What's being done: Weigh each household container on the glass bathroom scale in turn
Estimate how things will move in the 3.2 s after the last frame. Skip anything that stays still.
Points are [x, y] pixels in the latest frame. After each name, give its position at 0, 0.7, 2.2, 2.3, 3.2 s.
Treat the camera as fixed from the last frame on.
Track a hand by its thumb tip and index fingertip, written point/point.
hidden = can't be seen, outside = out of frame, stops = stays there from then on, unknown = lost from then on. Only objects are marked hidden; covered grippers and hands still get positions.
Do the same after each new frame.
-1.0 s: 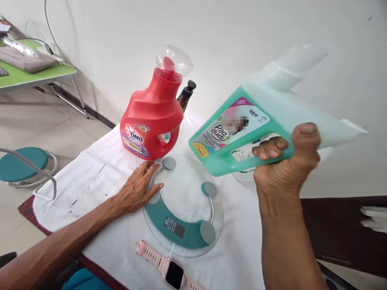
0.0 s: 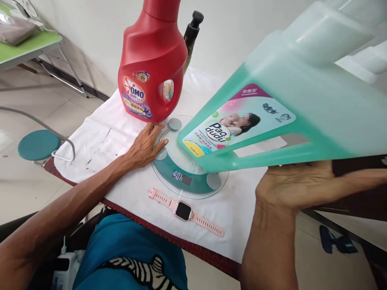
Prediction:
green detergent jug: [281, 113] [281, 113] outside outside [338, 140]

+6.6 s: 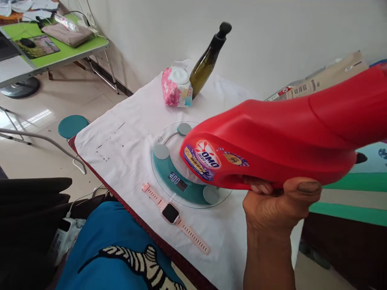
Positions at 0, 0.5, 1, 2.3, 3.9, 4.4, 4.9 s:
red OMO detergent bottle: [278, 143] [278, 143] [279, 139] [291, 143] [356, 82] [300, 100] [296, 98]
right hand: [275, 168]/[281, 194] [295, 190]/[287, 198] [348, 222]/[300, 200] [309, 176]/[277, 170] [332, 90]/[321, 120] [300, 104]/[289, 124] [296, 99]/[320, 106]

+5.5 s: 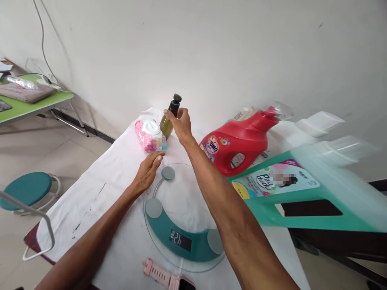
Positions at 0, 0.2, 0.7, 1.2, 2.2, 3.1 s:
dark olive pump bottle: [169, 119] [170, 118] [214, 126] [225, 185] [215, 125] [215, 125]
left hand: [161, 154]/[166, 155] [164, 155]/[169, 157] [166, 156]/[168, 163] [169, 159]/[168, 166] stops
right hand: [165, 109]/[176, 110] [164, 104]/[169, 109] [208, 112]/[208, 118] [218, 181]/[215, 183] [281, 222]/[248, 219] [248, 217]/[249, 199]

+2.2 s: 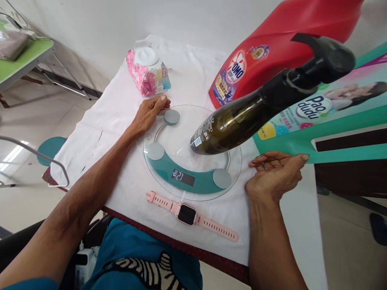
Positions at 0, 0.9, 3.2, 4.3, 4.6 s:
pink wet wipes pack: [148, 71] [148, 71] hidden [209, 142] [209, 142]
left hand: [169, 90]/[170, 107] [169, 93]/[169, 110] [165, 98]/[166, 111] [169, 95]/[169, 108] [170, 96]/[170, 108]
right hand: [320, 149]/[267, 155] [275, 136]/[280, 119] unknown

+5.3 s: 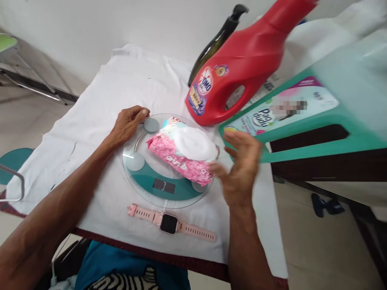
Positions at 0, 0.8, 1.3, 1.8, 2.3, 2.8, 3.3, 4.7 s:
red OMO detergent bottle: [242, 68] [242, 68] [242, 68] [242, 68] [236, 63] [232, 49] [237, 23] [199, 106]
pink wet wipes pack: [183, 151] [215, 153] [242, 178] [241, 171] stops
left hand: [149, 108]/[149, 118] [149, 112]/[149, 116] [151, 112]/[150, 115] [159, 95]/[154, 101] [265, 89]/[244, 100] [240, 53]/[211, 86] [233, 13]/[186, 64] [127, 88]/[135, 117]
right hand: [209, 156]/[227, 136] [214, 163]/[240, 158] [238, 179]/[262, 179] [235, 189]/[236, 196] [249, 185]/[244, 196] [252, 185]/[249, 203] [251, 182]/[250, 200] [226, 186]/[214, 188]

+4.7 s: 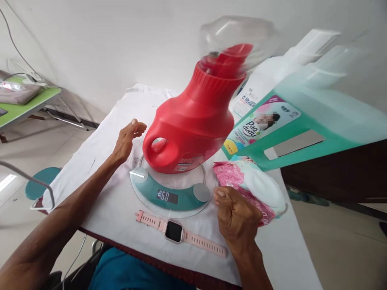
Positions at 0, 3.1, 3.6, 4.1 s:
red OMO detergent bottle: [190, 125] [154, 64] [158, 58] [164, 54]
left hand: [136, 116]/[142, 135] [154, 59]/[141, 76] [157, 77]/[142, 65] [216, 83]/[196, 59]

